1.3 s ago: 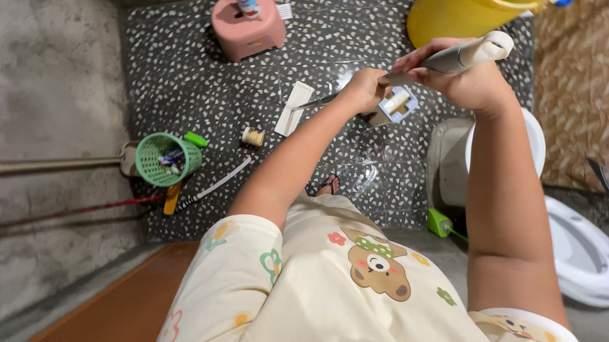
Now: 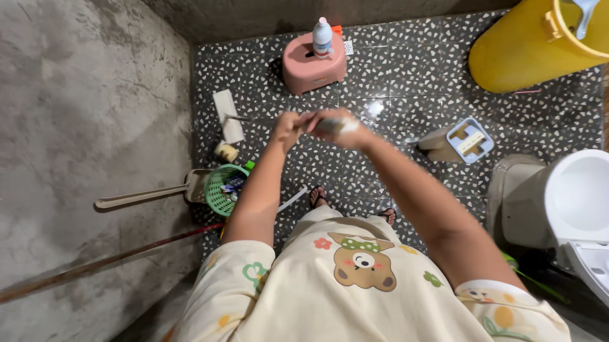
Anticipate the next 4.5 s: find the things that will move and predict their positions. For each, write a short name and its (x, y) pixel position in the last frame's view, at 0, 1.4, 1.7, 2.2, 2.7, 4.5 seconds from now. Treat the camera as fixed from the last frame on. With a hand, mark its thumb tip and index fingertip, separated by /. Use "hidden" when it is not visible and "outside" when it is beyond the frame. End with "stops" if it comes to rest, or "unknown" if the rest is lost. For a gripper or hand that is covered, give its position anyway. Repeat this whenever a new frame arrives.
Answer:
flat mop with metal handle: (284, 123) (575, 133) (532, 81) (508, 90) (533, 122) outside
small cream jar: (226, 152) (209, 162) stops
left hand: (306, 115)/(307, 121) (568, 147)/(568, 143) (527, 79)/(519, 71) (440, 89)/(433, 79) (453, 100)/(444, 93) outside
right hand: (314, 139)/(309, 132) outside (582, 41)/(596, 29) (513, 70)/(518, 76) (526, 101)/(513, 121) outside

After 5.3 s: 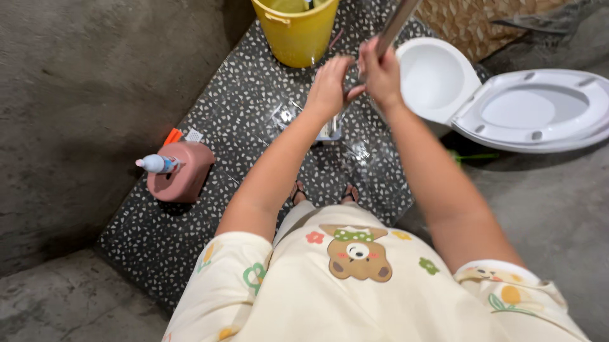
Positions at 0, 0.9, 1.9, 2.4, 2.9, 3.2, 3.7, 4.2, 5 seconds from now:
flat mop with metal handle: (379, 52) (354, 63) (363, 64) (395, 72) (363, 85) (298, 116) (270, 161) (215, 202) (150, 241)
left hand: (364, 87)/(352, 61) (287, 97)/(286, 94) (280, 106)/(279, 105) (289, 109)/(285, 108) (348, 110)/(332, 89) (297, 121)/(290, 110) (270, 162)/(258, 158) (227, 196)/(231, 199) (177, 217)/(163, 215)
right hand: (365, 47)/(367, 55) (355, 26)/(360, 39) (355, 47)/(357, 62) (429, 24)/(422, 34) (426, 17)/(415, 25) (334, 72)/(332, 57) (275, 142)/(285, 138) (189, 233)/(177, 220) (162, 249)/(150, 248)

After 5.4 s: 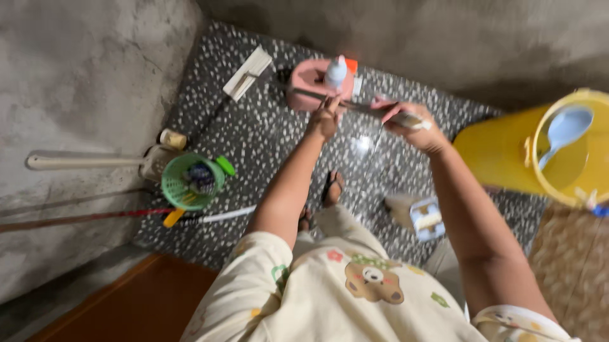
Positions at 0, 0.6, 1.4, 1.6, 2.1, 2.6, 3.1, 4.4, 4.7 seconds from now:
flat mop with metal handle: (335, 103) (293, 71) (320, 37) (309, 47) (257, 44) (268, 46) (312, 40) (483, 66) (504, 69)
left hand: (337, 111)/(339, 93) (303, 80)/(301, 69) (351, 48)/(347, 46) (334, 52)/(331, 63) (284, 47)/(284, 50) (297, 52)/(299, 59) (347, 54)/(344, 56) (505, 80)/(471, 90) (508, 87)/(485, 97)
right hand: (384, 127)/(384, 121) (329, 90)/(327, 82) (383, 28)/(391, 30) (360, 46)/(365, 47) (301, 63)/(299, 53) (317, 63)/(313, 56) (363, 38)/(367, 30) outside (554, 15)/(562, 16)

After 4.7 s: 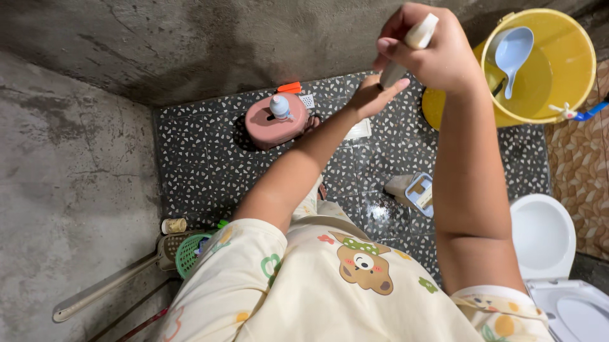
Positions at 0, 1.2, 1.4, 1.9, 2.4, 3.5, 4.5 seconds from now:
flat mop with metal handle: (385, 81) (364, 78) (358, 77) (326, 64) (274, 70) (494, 111) (463, 156)
left hand: (407, 81)/(396, 94) (385, 76)/(377, 89) (378, 75)/(367, 90) (349, 71)/(337, 76) (290, 79)/(291, 75) (479, 101)/(483, 109) (450, 153)/(443, 150)
right hand: (381, 45)/(388, 43) (355, 37)/(355, 39) (342, 35)/(343, 36) outside (292, 33)/(301, 30) (580, 77)/(581, 93) (543, 145)/(542, 151)

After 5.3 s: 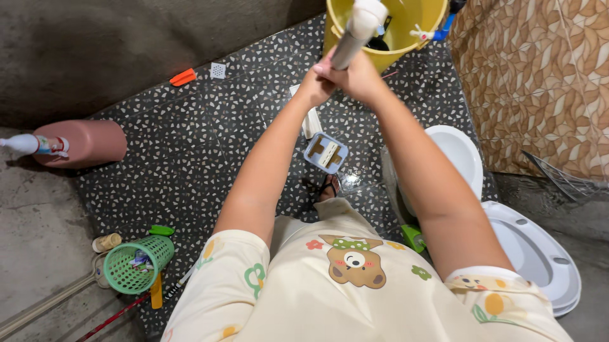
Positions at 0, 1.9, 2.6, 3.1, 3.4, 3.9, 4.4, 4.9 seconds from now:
flat mop with metal handle: (328, 74) (322, 151) (461, 216) (456, 201) (418, 175) (398, 150) (392, 164) (401, 159)
left hand: (336, 58)/(345, 45) (335, 164)/(338, 142) (443, 216)/(449, 202) (433, 197)/(434, 187) (405, 181)/(412, 167) (344, 154)/(358, 124) (318, 137)/(323, 123) (288, 128)/(292, 115)
right hand: (314, 67)/(328, 63) (377, 118)/(385, 116) outside (575, 230)/(573, 216) (488, 173)/(488, 164) (377, 146)/(381, 147) (441, 142)/(446, 142) (382, 155)/(385, 156)

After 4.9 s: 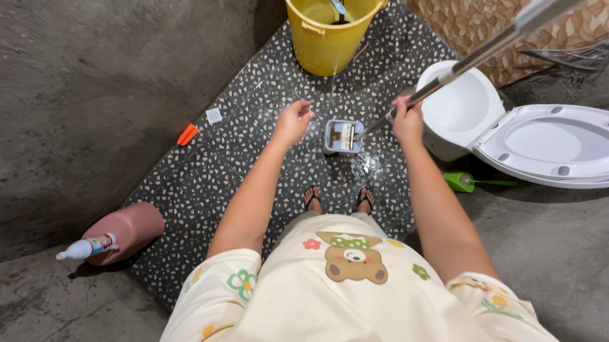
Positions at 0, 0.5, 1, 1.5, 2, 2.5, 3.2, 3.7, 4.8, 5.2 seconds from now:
flat mop with metal handle: (423, 92) (423, 75) (440, 87) (471, 52) (328, 129) (311, 165) (172, 287) (160, 316) (156, 299) (160, 292)
left hand: (311, 114)/(309, 103) (315, 117)/(312, 106) (311, 122)/(308, 113) (328, 127)/(321, 119) (312, 133)/(307, 133) (311, 158)/(304, 156) (189, 264)/(182, 258) (184, 281)/(181, 285) (185, 255)/(177, 244) (181, 250)/(169, 240)
right hand: (405, 97)/(408, 98) (450, 29)/(453, 26) (440, 76)/(438, 76) outside/(565, 2) (364, 116)/(361, 109) (304, 161)/(312, 164) (159, 312)/(151, 304) (174, 328)/(166, 329) outside/(118, 334) outside/(113, 328)

